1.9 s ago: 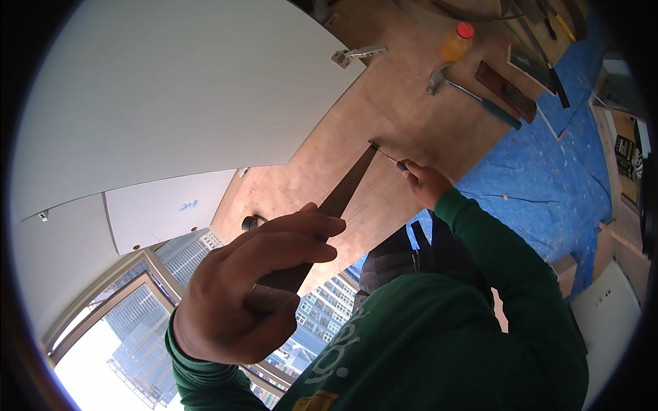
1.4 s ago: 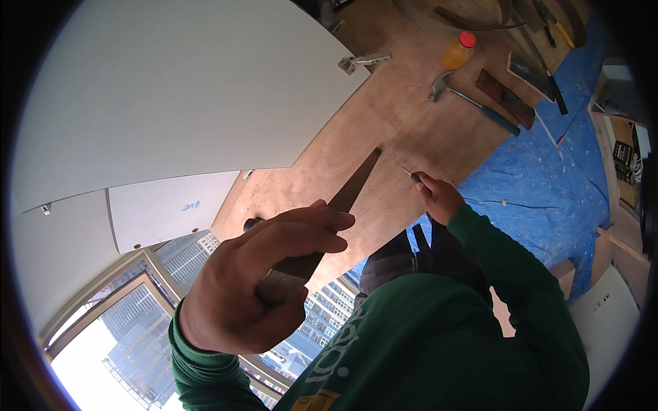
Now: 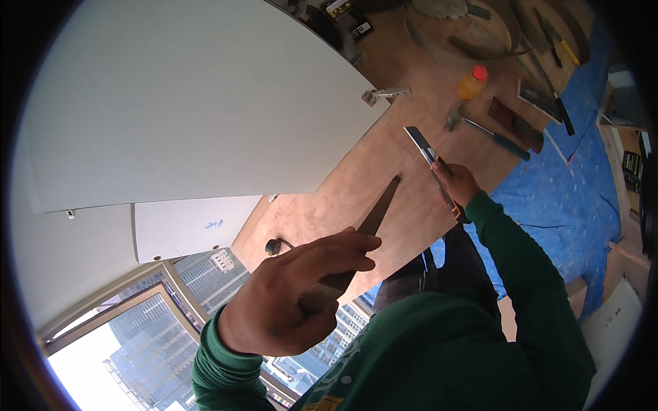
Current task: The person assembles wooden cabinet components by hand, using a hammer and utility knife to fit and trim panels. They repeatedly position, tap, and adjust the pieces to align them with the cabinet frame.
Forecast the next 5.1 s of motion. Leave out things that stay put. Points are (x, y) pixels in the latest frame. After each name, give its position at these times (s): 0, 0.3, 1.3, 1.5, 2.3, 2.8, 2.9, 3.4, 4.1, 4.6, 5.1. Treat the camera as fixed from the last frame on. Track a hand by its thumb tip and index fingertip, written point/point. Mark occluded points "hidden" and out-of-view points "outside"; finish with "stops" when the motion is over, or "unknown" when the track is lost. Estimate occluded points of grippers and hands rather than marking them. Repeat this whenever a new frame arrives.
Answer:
wood-grain cabinet panel with white back: (364, 230) (366, 228) (367, 228) (368, 230) (333, 269) (335, 296) (331, 314) (325, 334) (326, 314) (283, 351) (280, 321)
orange and black utility knife: (435, 170) (438, 172) (423, 137) (416, 130) (435, 145) stops
left hand: (325, 305)/(367, 264) (324, 304)/(367, 263) (319, 307)/(365, 268) (319, 308)/(366, 266) (323, 299)/(364, 253) (337, 278)/(349, 226) (340, 276)/(341, 229) (340, 257)/(335, 240) (338, 232)/(303, 235) (310, 222)/(316, 238) (333, 187)/(323, 201)
right hand: (433, 167)/(441, 184) (436, 170)/(438, 182) (427, 153)/(427, 131) (427, 144)/(422, 125) (418, 203)/(419, 201) (524, 221)/(529, 210) (516, 216)/(521, 208) (505, 199)/(509, 195) (502, 200)/(506, 197) (504, 209)/(509, 210) (491, 192)/(499, 195)

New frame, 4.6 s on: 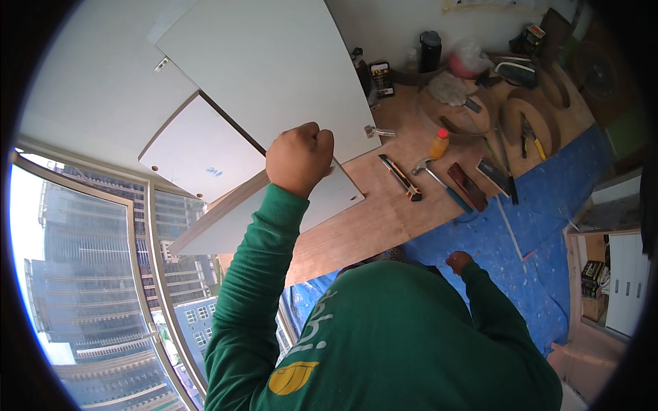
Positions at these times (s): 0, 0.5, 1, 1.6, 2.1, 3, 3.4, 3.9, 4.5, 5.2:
wood-grain cabinet panel with white back: (247, 221) (244, 227) (240, 233) (230, 237) (238, 233) (228, 178) (238, 167) (325, 172) (316, 193) (334, 209)
left hand: (319, 135)/(314, 150) (337, 122)/(328, 132) (290, 169)/(279, 157) (292, 280)/(290, 272) (295, 258)/(292, 251) (219, 226)/(236, 210) (173, 228)/(181, 205) (191, 239)/(177, 212) (269, 226)/(260, 214) (307, 266)/(321, 235)
right hand: (445, 262)/(450, 266) (432, 226)/(439, 231) (299, 165)/(289, 138) (247, 220)/(235, 198) (244, 223)/(235, 201) (294, 63)/outside (485, 99)/(460, 77) (417, 174)/(400, 166) (422, 230)/(423, 238) (408, 198)/(411, 188)

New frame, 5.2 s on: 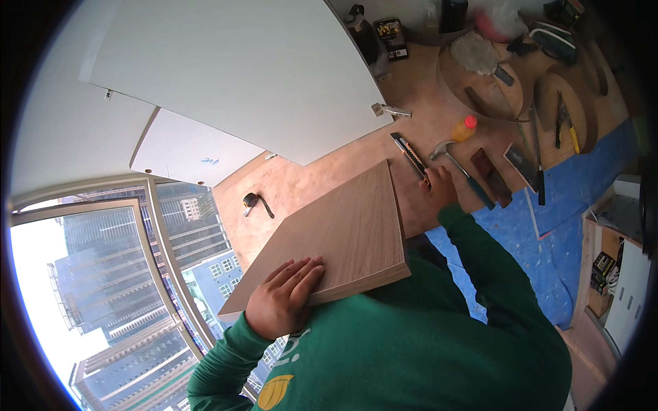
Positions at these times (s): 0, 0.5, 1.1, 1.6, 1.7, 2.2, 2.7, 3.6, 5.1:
wood-grain cabinet panel with white back: (331, 234) (332, 236) (334, 235) (350, 230) (348, 231) (349, 232) (347, 232) (347, 223) (344, 223)
orange and black utility knife: (411, 157) (410, 156) (415, 162) (415, 164) (415, 165) (429, 181) (429, 181) (424, 185) (422, 192)
left hand: (304, 299)/(316, 269) (306, 303)/(330, 267) (324, 316)/(326, 282) (365, 319)/(384, 268) (389, 315)/(418, 266) (411, 303)/(422, 280) (411, 302)/(420, 278) (425, 257)/(416, 256) (428, 259)/(404, 256)
right hand: (423, 184)/(428, 172) (419, 177)/(424, 158) (420, 186)/(428, 170) (417, 187)/(426, 176) (418, 187)/(427, 176) (424, 200)/(432, 196) (426, 200)/(431, 197) (418, 201)/(423, 201) (428, 180)/(415, 190)

